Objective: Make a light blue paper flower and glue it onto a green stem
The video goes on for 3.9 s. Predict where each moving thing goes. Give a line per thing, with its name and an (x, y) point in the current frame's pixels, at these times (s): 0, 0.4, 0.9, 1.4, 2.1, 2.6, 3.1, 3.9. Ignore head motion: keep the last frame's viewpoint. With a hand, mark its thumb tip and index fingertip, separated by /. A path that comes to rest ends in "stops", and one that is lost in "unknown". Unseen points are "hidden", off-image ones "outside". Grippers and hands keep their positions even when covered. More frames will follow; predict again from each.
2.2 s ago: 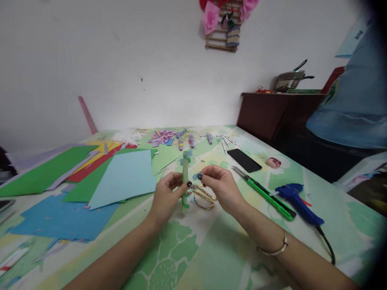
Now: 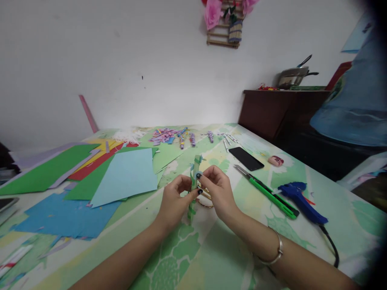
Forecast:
green paper stem with blue flowers: (194, 186) (195, 187) (191, 185) (188, 180) (188, 179) (198, 166) (207, 167) (206, 166)
left hand: (200, 190)/(193, 187) (203, 189)/(193, 189) (195, 182)/(194, 179) (189, 178)/(185, 174) (187, 178)/(183, 172) (188, 182)/(188, 178) (188, 181)/(189, 182) (161, 181)/(162, 168)
right hand: (200, 176)/(206, 180) (199, 177)/(206, 183) (208, 173)/(211, 177) (192, 191)/(194, 187) (191, 192)/(194, 183) (207, 173)/(210, 171) (212, 170)/(216, 170) (212, 169)/(214, 171)

